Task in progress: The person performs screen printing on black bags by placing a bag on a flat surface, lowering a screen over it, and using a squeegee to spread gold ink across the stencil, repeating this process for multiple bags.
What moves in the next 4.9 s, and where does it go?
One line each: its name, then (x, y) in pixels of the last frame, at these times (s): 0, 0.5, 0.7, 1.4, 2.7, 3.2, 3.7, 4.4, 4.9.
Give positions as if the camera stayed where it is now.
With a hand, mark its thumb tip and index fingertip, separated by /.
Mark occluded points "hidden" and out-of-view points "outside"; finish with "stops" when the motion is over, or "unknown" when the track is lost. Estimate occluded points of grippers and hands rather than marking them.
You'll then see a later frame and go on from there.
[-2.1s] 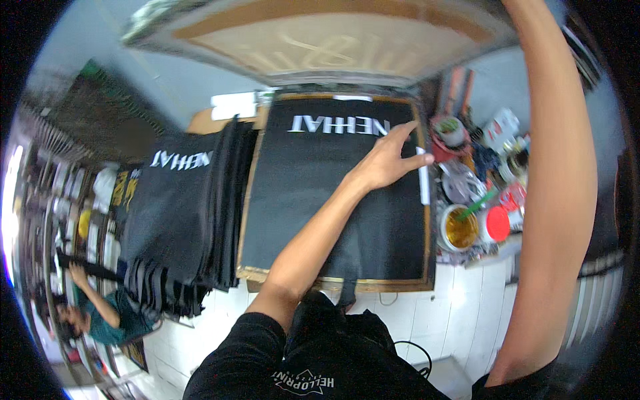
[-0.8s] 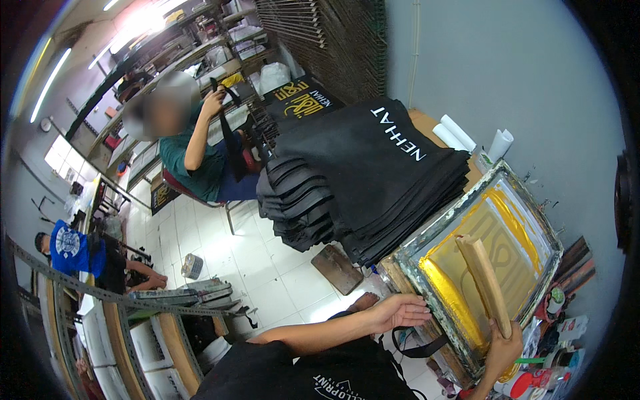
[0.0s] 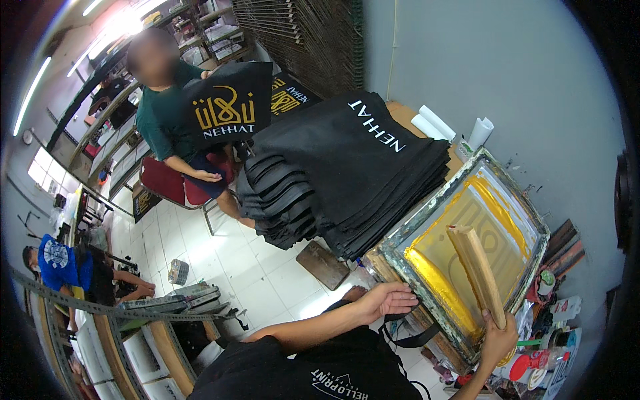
wooden squeegee: (478, 275) (479, 275) (479, 275) (476, 273) (481, 273) (480, 271) (479, 269) (486, 272) (496, 263)
left hand: (403, 284)/(413, 291) (405, 285)/(412, 291) (405, 285)/(413, 291) (406, 285)/(414, 291) (404, 288)/(413, 294) (403, 288)/(412, 295) (401, 288)/(411, 295) (388, 269)/(389, 296) (378, 262)/(381, 288)

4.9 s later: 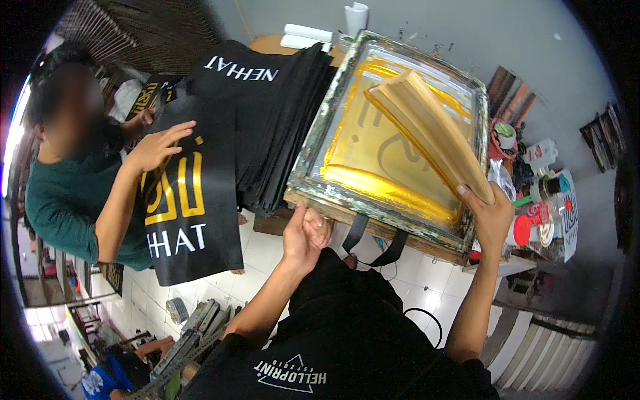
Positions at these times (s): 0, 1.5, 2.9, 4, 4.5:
wooden squeegee: (432, 138) (398, 179) (425, 79) (415, 110) (390, 181)
left hand: (298, 200)/(315, 226) (338, 223)/(342, 230) (352, 68)/(350, 87) (369, 94)/(369, 84) (334, 164)/(341, 152)
right hand: (463, 189)/(475, 189) (428, 200)/(437, 187) (439, 91)/(451, 84) (431, 129)/(455, 128) (428, 206)/(442, 197)

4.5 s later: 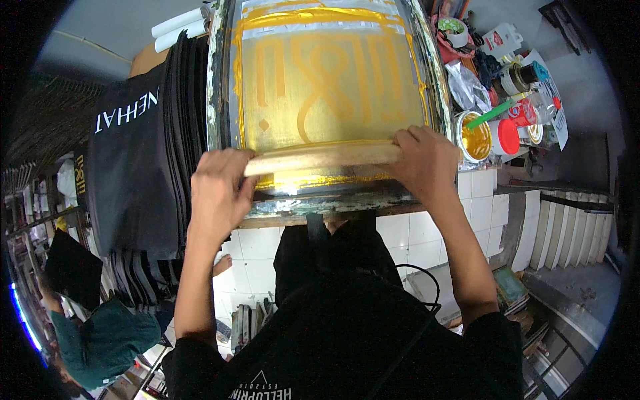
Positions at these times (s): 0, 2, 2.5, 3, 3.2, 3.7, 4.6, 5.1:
screen printing frame with gold ink: (325, 85) hidden hidden hidden outside outside outside (316, 49)
wooden squeegee: (325, 158) hidden hidden hidden hidden hidden hidden outside
black NEHHAT tote bag: hidden (322, 97) (305, 97) (165, 145) (131, 158) (135, 157) (118, 174) (118, 174)
left hand: (251, 175)/(249, 158) (216, 165)/(217, 161) (214, 180)/(224, 169) (61, 189)/(71, 180) (64, 226)/(74, 215) (81, 220)/(73, 215) (67, 195)/(57, 189) (247, 184)/(279, 173)

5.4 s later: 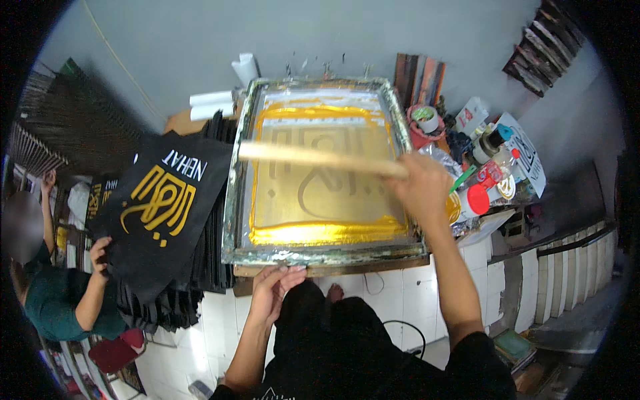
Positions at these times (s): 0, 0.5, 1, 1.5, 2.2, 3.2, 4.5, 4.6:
wooden squeegee: (335, 161) (316, 74) (320, 84) stops
roll of clear tape: (425, 119) (425, 119) (425, 119) (423, 116) (435, 192) (400, 258) (370, 255) (370, 256)
left hand: (284, 267)/(291, 268) (280, 278)/(294, 277) (271, 282)/(281, 281) (269, 283)/(282, 279) (374, 187)/(377, 179) (379, 245)/(381, 225) (372, 261)/(348, 225) (372, 264)/(347, 226)
right hand: (385, 177)/(405, 167) (350, 88)/(371, 79) (337, 92)/(346, 73) (430, 125)/(428, 121) (464, 195)/(454, 188) (401, 279)/(408, 239) (388, 275)/(392, 256) (390, 276)/(393, 257)

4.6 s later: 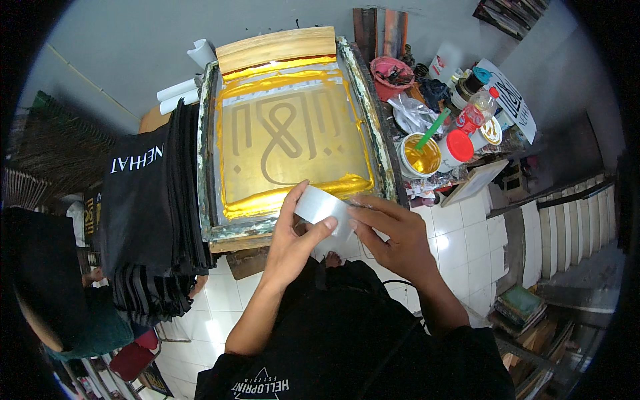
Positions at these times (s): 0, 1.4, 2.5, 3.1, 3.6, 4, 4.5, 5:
roll of clear tape: (324, 211) (334, 219) (266, 240) (353, 261) (364, 263) (388, 247) stops
utility knife: hidden hidden hidden (407, 231) (408, 243) (415, 218) (412, 200) (407, 196)
left hand: (332, 220)/(307, 185) (330, 219)/(328, 188) (260, 249)/(257, 243) (345, 234)/(349, 243) (360, 239)/(361, 242) (389, 239)/(378, 236) (391, 236)/(375, 230) (390, 237)/(377, 222)
right hand: (355, 232)/(354, 211) (357, 218)/(361, 209) (432, 48)/(438, 53) (379, 235)/(382, 223) (381, 228)/(383, 230) (392, 208)/(398, 209) (390, 205)/(407, 204) (384, 201)/(401, 198)

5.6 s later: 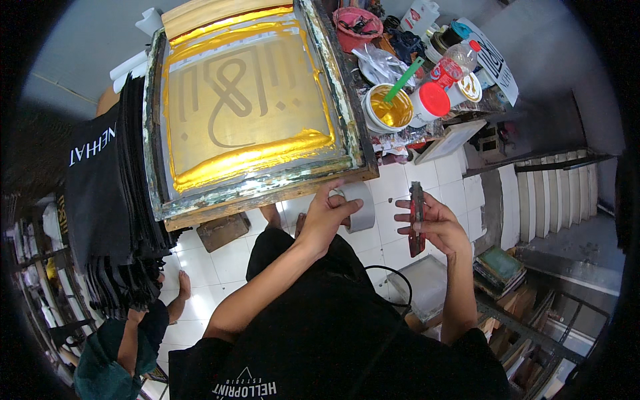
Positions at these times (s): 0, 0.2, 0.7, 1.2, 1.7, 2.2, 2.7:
roll of clear tape: (357, 207) (356, 207) (354, 208) (346, 219) (367, 59) (363, 19) (367, 11)
utility knife: (416, 218) (410, 197) (386, 185) (430, 178) (408, 214) (406, 237) (401, 200)
left hand: (359, 204)/(346, 184) (359, 207)/(344, 182) (358, 205)/(347, 183) (353, 214)/(343, 190) (349, 72)/(364, 40) (352, 23)/(362, 12) (344, 160)/(340, 167)
right hand: (416, 216)/(409, 191) (408, 210)/(403, 193) (398, 198)/(396, 183) (428, 189)/(426, 185) (403, 219)/(404, 218) (401, 241)/(401, 242) (381, 198)/(383, 202)

